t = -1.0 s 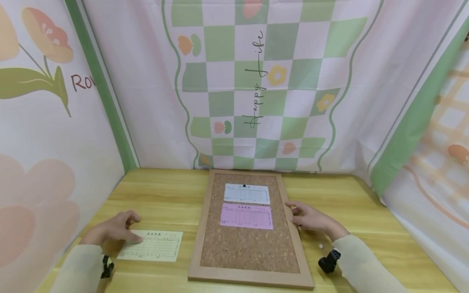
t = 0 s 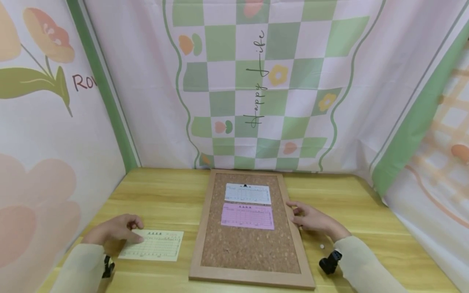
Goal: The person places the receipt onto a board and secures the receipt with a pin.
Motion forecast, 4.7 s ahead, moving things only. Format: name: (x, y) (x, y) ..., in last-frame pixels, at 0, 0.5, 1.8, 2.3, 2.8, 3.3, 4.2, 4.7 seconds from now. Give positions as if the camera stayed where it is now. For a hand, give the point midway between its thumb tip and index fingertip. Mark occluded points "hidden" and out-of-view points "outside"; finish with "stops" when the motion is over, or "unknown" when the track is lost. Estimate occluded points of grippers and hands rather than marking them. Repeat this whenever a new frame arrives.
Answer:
yellow paper receipt: (152, 245) (152, 245) (152, 244) (151, 242) (152, 238) (154, 237) (158, 231) (162, 228)
left hand: (150, 234) (150, 235) (151, 235) (151, 233) (151, 228) (154, 223) (159, 216) (162, 213)

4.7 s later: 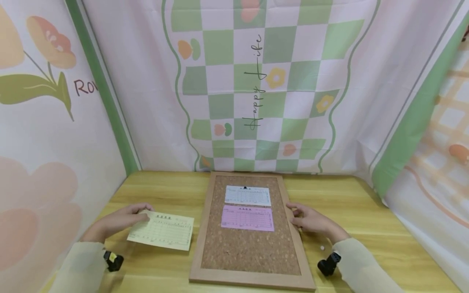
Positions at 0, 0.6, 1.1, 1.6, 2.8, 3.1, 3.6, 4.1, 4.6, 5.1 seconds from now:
yellow paper receipt: (162, 230) (174, 228) (188, 227) (206, 228) (231, 227) (233, 227) (240, 227) (244, 229) (248, 236) (249, 244)
left hand: (162, 216) (173, 216) (187, 215) (205, 214) (228, 213) (230, 214) (226, 216) (228, 217) (232, 223) (234, 230)
right hand: (298, 212) (298, 211) (295, 210) (288, 212) (268, 231) (272, 229) (276, 228) (280, 229) (286, 236) (287, 241)

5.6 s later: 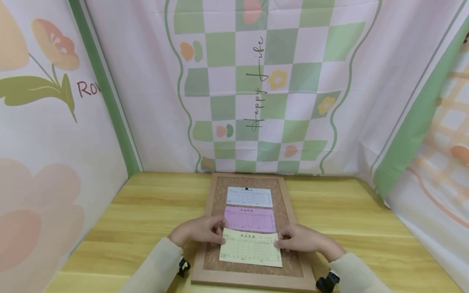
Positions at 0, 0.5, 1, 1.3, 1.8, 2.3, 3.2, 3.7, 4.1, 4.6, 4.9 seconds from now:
left hand: (235, 236) (234, 237) (229, 241) (230, 243) stops
right hand: (289, 245) (288, 246) (288, 246) (288, 246) (288, 246) (288, 247) (289, 238) (300, 235) (311, 235) (327, 238) (332, 245)

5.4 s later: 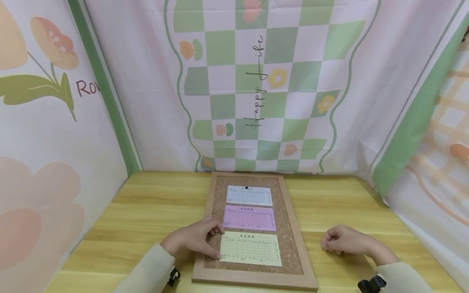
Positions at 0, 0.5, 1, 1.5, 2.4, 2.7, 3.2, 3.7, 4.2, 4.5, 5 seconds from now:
small white push pin: (324, 248) (324, 248) (322, 247) (319, 244) (299, 235) (291, 233) (275, 231) (262, 230) (252, 231) (247, 231) (246, 233)
right hand: (334, 247) (334, 247) (334, 247) (331, 244) (310, 234) (301, 232) (284, 230) (272, 229) (262, 229) (257, 229) (256, 231)

